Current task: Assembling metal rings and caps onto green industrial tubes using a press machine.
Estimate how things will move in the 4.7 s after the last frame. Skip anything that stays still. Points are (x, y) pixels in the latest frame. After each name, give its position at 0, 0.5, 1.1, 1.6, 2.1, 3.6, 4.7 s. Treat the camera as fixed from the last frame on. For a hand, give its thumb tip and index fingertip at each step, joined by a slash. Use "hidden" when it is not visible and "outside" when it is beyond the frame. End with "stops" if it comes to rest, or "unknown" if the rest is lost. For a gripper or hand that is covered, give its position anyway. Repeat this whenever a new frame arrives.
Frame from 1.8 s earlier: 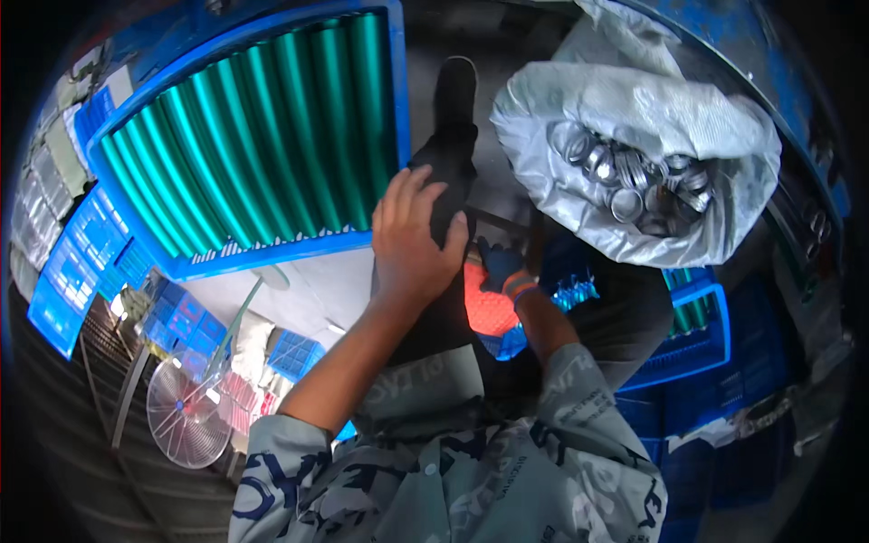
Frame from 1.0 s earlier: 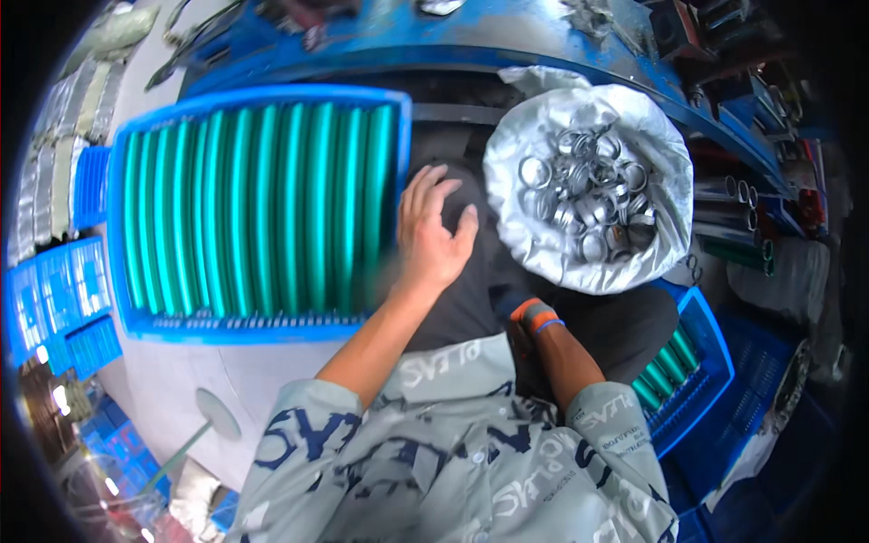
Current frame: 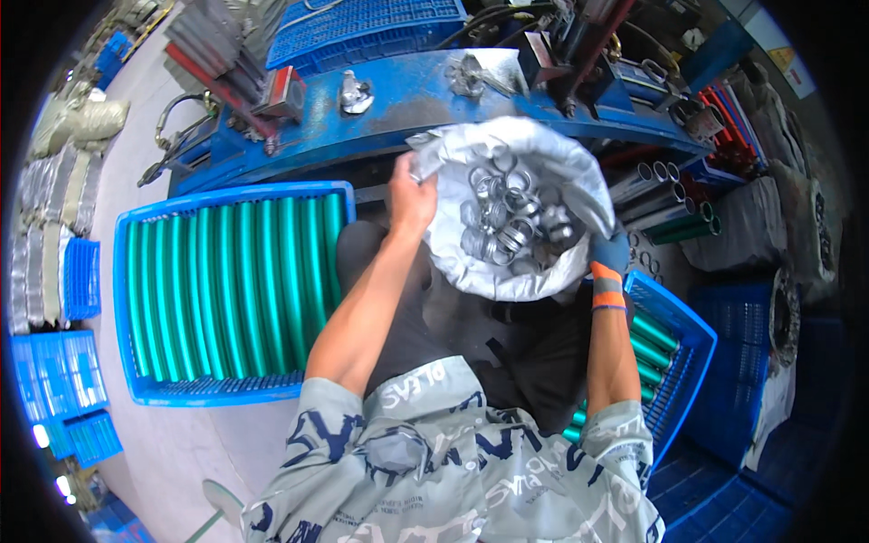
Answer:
green metal tube: (134, 301) (134, 301) (134, 301) (134, 301) (137, 295) (371, 310) (352, 250)
silver metal ring cap: hidden hidden hidden hidden hidden (510, 273) (399, 135)
left hand: (437, 171)/(420, 154) (427, 196)/(391, 162) (293, 248)/(271, 238) (178, 285)/(152, 293) (164, 290)/(143, 299) (355, 320)/(366, 275) (363, 304)/(341, 257)
right hand: (593, 234)/(607, 225) (582, 241)/(618, 224) (539, 258)/(544, 247) (549, 259)/(554, 252) (546, 262)/(557, 244) (505, 306)/(515, 245) (535, 234)/(550, 202)

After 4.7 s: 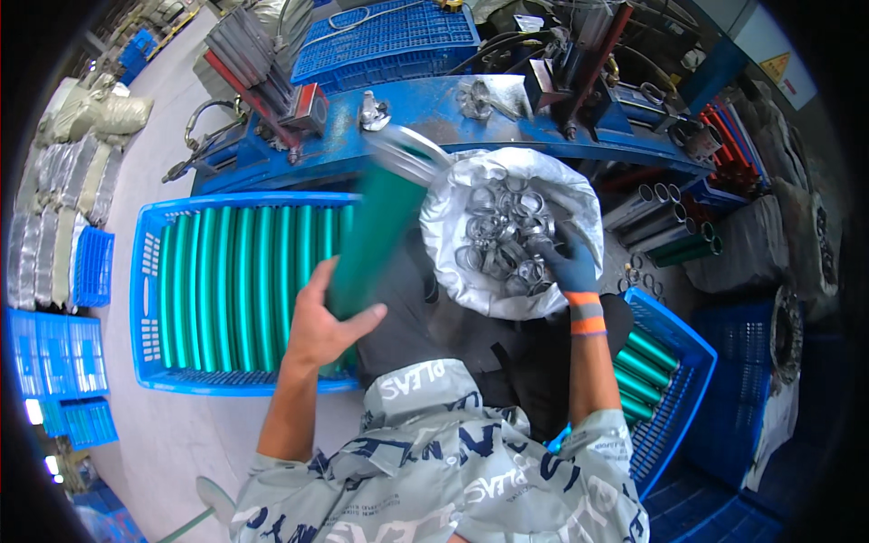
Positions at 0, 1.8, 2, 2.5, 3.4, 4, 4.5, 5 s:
green metal tube: (364, 244) (387, 282) (396, 283) (408, 281) (408, 270) (423, 180) (424, 93) (427, 88)
silver metal ring cap: (411, 152) (248, 280) (255, 288) (265, 269) (268, 268) (293, 183) (322, 106) (330, 105)
silver metal ring cap: hidden (514, 287) (521, 282) (524, 289) (522, 273) (546, 187) (525, 90) (522, 87)
left hand: (371, 303)/(353, 260) (348, 274)/(363, 264) (359, 279)/(374, 265) (349, 273)/(369, 258) (347, 264)/(370, 245) (373, 181)/(394, 175) (423, 87)/(428, 99) (405, 108)/(405, 118)
right hand: (537, 251)/(553, 221) (512, 301)/(512, 259) (517, 291)/(513, 254) (510, 319)/(522, 260) (507, 304)/(519, 244) (531, 272)/(531, 258) (524, 278)/(526, 266) (507, 283)/(524, 263)

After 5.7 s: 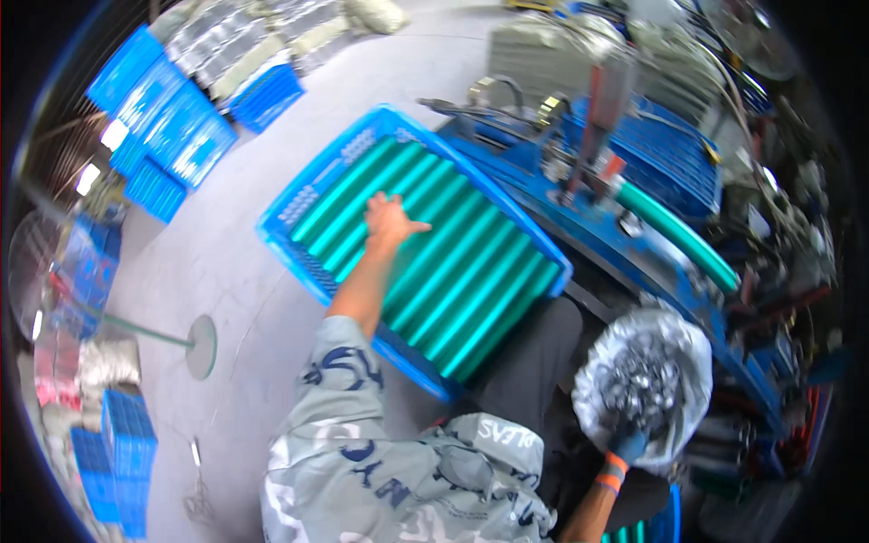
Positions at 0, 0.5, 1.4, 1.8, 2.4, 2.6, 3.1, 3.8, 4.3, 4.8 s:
green metal tube: (376, 217) (459, 208) (597, 401) (655, 369) (603, 384) (606, 386) (616, 385) (617, 377) (623, 386) (612, 328)
silver metal ring cap: hidden hidden (625, 426) (657, 270) (484, 252) (484, 262) (482, 278) (462, 264) (472, 260) (459, 257)
silver metal ring cap: hidden hidden hidden hidden (644, 406) (648, 412) (653, 419) (642, 410) (648, 422) (644, 343)
left hand: (423, 227)/(391, 200) (440, 225)/(424, 196) (540, 383)/(584, 367) (569, 372)/(588, 328) (525, 305)/(539, 311) (522, 304)/(536, 308) (534, 314)/(549, 318) (539, 320)/(549, 314) (548, 326)/(562, 316) (518, 277)/(542, 279)
right hand: (628, 414)/(640, 414) (633, 421)/(644, 406) (605, 445)/(635, 410) (639, 410)/(655, 403) (634, 405)/(648, 405) (641, 409)/(654, 409) (662, 441)/(663, 404) (629, 427)/(652, 398) (634, 416)/(673, 389) (688, 352)/(701, 330)

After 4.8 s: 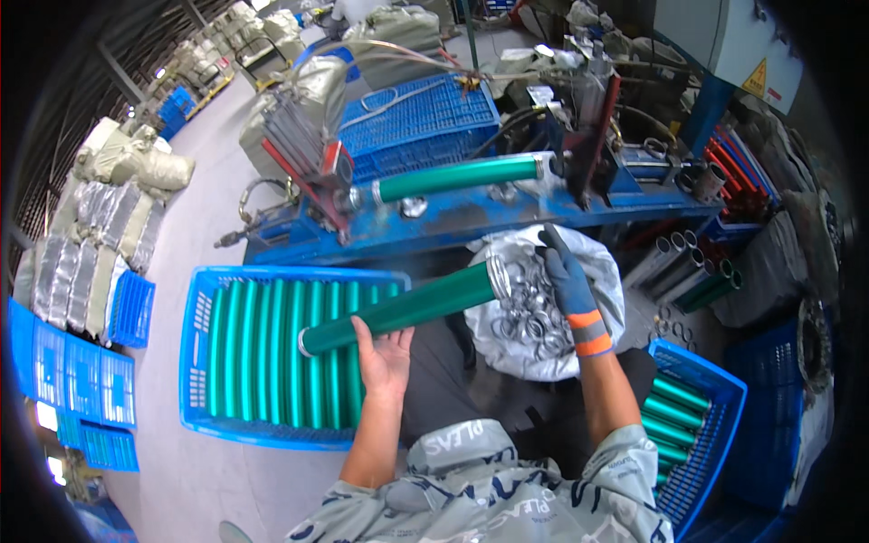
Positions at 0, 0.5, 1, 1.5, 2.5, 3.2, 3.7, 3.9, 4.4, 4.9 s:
green metal tube: (459, 175) (454, 177) (730, 227) (729, 312) (700, 360) (630, 487) (619, 453) (625, 455) hidden hidden
green metal tube: (402, 311) (360, 280) (457, 177) stops
silver metal ring cap: (376, 191) (377, 190) (797, 109) (800, 213) (758, 268) (685, 499) (670, 467) (673, 467) hidden hidden
silver metal ring cap: (540, 166) (542, 167) (630, 323) (619, 389) (614, 438) (576, 473) (572, 438) hidden hidden hidden
silver metal ring cap: (304, 342) (273, 319) (356, 195) (365, 198) (368, 195) hidden hidden hidden (375, 192) (375, 192)
silver metal ring cap: (498, 278) (441, 238) (559, 165) (541, 168) (538, 168) hidden hidden hidden (538, 167) (538, 167)
left hand: (351, 322)/(378, 306) (336, 304)/(357, 290) (450, 179)/(449, 178) (449, 175)/(446, 181) (442, 176)/(444, 184) (425, 198)/(427, 196) (375, 340)/(359, 346) (379, 362)/(364, 370) (433, 380)/(425, 374) (312, 333)/(282, 336)
right hand: (543, 250)/(544, 222) (496, 190)/(489, 154) (673, 283)/(687, 250) (675, 372)/(668, 350) (682, 397)/(668, 380) (623, 476)/(612, 480) (598, 442)/(579, 451) (610, 442)/(607, 455) (547, 349)/(562, 313) (570, 332)/(579, 314)

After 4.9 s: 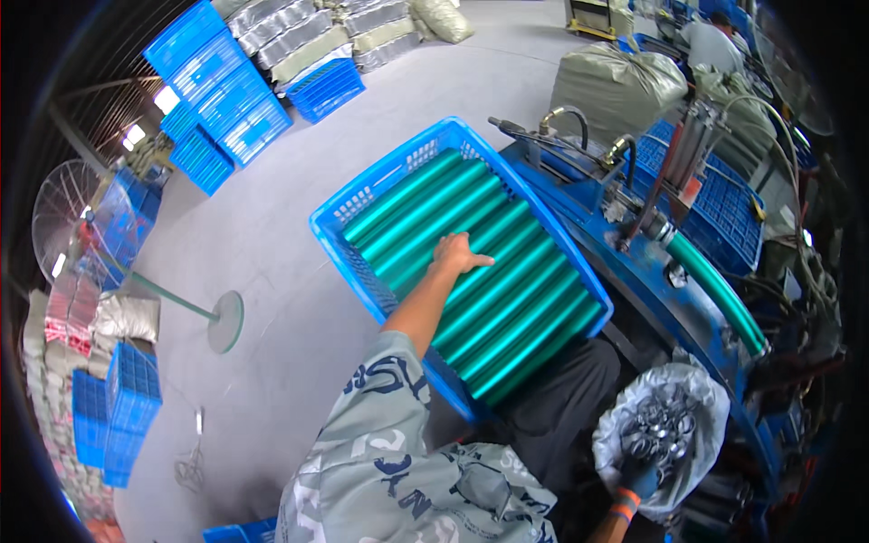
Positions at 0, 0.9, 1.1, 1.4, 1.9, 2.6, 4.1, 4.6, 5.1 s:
green metal tube: (455, 250) (581, 417) (576, 415) (574, 412) (583, 418) (609, 351) (584, 371) (587, 368) (589, 325)
silver metal ring cap: hidden (639, 481) (636, 476) (633, 472) (656, 469) (676, 248) (512, 282) (509, 281) (504, 268)
silver metal ring cap: hidden hidden hidden hidden hidden hidden (648, 448) (659, 442) (659, 372)
left hand: (488, 262)/(460, 236) (565, 421)/(599, 412) (560, 420)/(594, 412) (562, 418)/(596, 410) (571, 424)/(602, 412) (601, 414)/(620, 361) (570, 349)/(579, 343) (575, 347)/(583, 341) (562, 297)/(576, 302)
right hand: (633, 460)/(650, 455) (632, 496)/(656, 468) (621, 491)/(654, 467) (614, 487)/(646, 462) (638, 471)/(678, 438) (615, 437)/(640, 416) (636, 456)/(670, 432) (648, 437)/(691, 415) (723, 354)/(727, 327)

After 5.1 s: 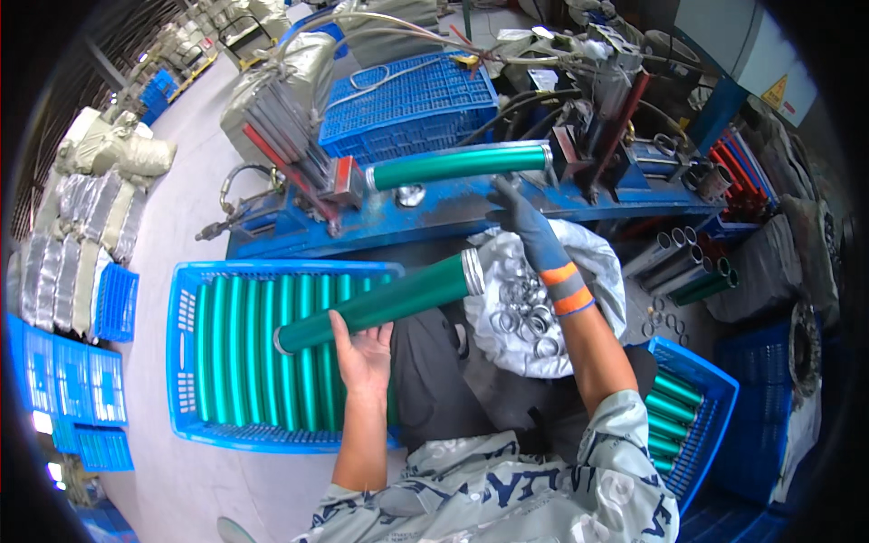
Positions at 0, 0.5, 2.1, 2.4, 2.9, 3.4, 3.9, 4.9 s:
green metal tube: (459, 163) (459, 163) (459, 163) (459, 163) (459, 163) (459, 163) (459, 163) (462, 110)
green metal tube: (379, 305) (376, 310) (400, 339) (399, 338) (398, 339) (398, 339) (407, 339) (398, 285)
silver metal ring cap: (371, 179) (371, 179) (371, 179) (371, 179) (371, 179) (371, 179) (371, 179) (373, 61)
silver metal ring cap: (280, 341) (262, 337) (265, 353) (268, 360) (266, 351) (270, 356) (288, 347) (283, 304)
silver metal ring cap: (472, 271) (502, 278) (529, 328) (524, 320) (526, 331) (523, 325) (523, 335) (513, 269)
left hand: (331, 315)/(356, 300) (322, 320)/(347, 302) (354, 341)/(372, 323) (368, 339)/(381, 320) (359, 342)/(376, 324) (366, 341)/(382, 322) (361, 338)/(385, 323) (381, 288)/(390, 277)
right hand: (503, 204)/(493, 179) (520, 286)/(494, 244) (501, 355)/(533, 283) (505, 333)/(519, 279) (508, 336)/(523, 283) (505, 339)/(522, 280) (516, 370)/(524, 305) (529, 173)/(532, 136)

